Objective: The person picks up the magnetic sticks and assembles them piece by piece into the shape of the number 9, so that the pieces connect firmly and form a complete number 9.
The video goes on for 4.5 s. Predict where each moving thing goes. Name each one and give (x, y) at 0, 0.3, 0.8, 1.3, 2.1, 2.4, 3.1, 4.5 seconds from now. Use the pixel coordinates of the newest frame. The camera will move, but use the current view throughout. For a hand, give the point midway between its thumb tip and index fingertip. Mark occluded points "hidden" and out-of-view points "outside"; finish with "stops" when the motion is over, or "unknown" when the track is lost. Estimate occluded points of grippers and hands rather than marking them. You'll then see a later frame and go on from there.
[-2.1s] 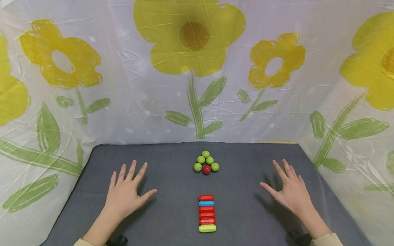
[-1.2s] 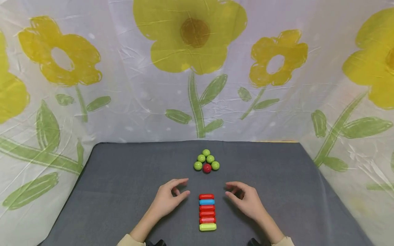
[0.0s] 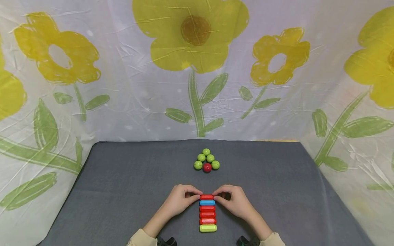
green magnetic ball: (215, 165) (215, 165) (215, 165) (215, 165) (215, 165) (215, 165) (215, 165) (219, 190)
right hand: (208, 195) (209, 198) (209, 197) (209, 189) (210, 187) (217, 170) (211, 164) (214, 188)

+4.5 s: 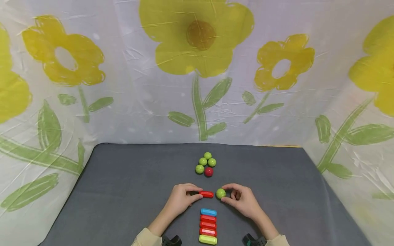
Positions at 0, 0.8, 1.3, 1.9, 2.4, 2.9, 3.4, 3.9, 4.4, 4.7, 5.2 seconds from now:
green magnetic ball: (199, 169) (199, 169) (199, 169) (199, 169) (199, 169) (200, 168) (197, 174) (195, 186) (196, 190) stops
left hand: (199, 192) (199, 191) (199, 191) (196, 182) (194, 167) (197, 166) (195, 172) (193, 184) (193, 189) stops

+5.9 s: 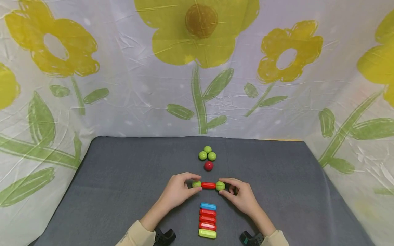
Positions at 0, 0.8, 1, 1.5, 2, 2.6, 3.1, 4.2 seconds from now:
blue magnetic stick: (209, 206) (209, 206) (209, 206) (205, 203) (195, 201) (191, 199) stops
left hand: (197, 183) (204, 200) (204, 201) (200, 199) (190, 199) (188, 195) (187, 202) (189, 192)

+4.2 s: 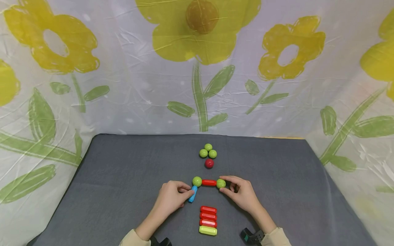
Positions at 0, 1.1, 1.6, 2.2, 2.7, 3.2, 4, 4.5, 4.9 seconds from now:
red magnetic stick: (209, 183) (209, 183) (209, 183) (209, 183) (209, 183) (209, 183) (209, 183) (209, 175) (210, 173)
blue magnetic stick: (193, 194) (197, 194) (196, 193) (196, 193) (196, 193) (196, 193) (196, 193) (198, 187) (198, 185)
green magnetic ball: (221, 183) (222, 181) (222, 181) (221, 180) (221, 180) (221, 180) (221, 180) (221, 174) (221, 173)
green magnetic ball: (197, 181) (197, 181) (198, 180) (199, 180) (197, 178) (197, 179) (198, 178) (198, 175) (198, 173)
red magnetic ball: (209, 163) (209, 163) (209, 163) (209, 163) (209, 163) (209, 164) (213, 164) (210, 181) (204, 195)
left hand: (189, 190) (193, 187) (197, 176) (197, 178) (196, 176) (196, 175) (196, 175) (197, 172) (196, 170)
right hand: (214, 182) (216, 181) (216, 180) (216, 177) (208, 164) (204, 162) (207, 163) (206, 181) (200, 193)

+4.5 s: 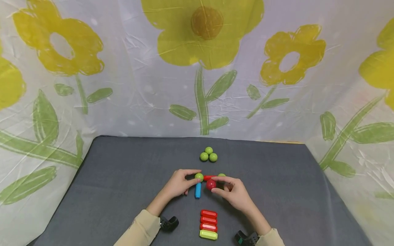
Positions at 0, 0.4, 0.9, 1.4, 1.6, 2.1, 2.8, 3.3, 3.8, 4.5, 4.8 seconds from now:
red magnetic stick: (209, 213) (209, 213) (209, 213) (209, 213) (209, 213) (209, 213) (209, 213) (209, 213) (209, 214) (210, 209) (213, 200)
red magnetic ball: (211, 184) (205, 198) (204, 200) (203, 200) (203, 201) (199, 199) stops
right hand: (207, 184) (200, 196) (200, 197) (199, 197) (199, 198) (199, 197) (208, 200) (208, 210) (207, 211) (209, 205) (211, 198)

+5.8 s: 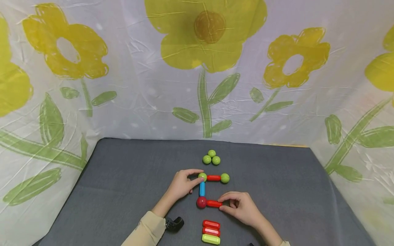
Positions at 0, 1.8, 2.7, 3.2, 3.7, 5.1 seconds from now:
red magnetic stick: (211, 224) (211, 224) (211, 219) (233, 190) (236, 182) (226, 188)
right hand: (213, 203) (208, 221) (210, 216) (230, 190) (233, 182) (221, 191)

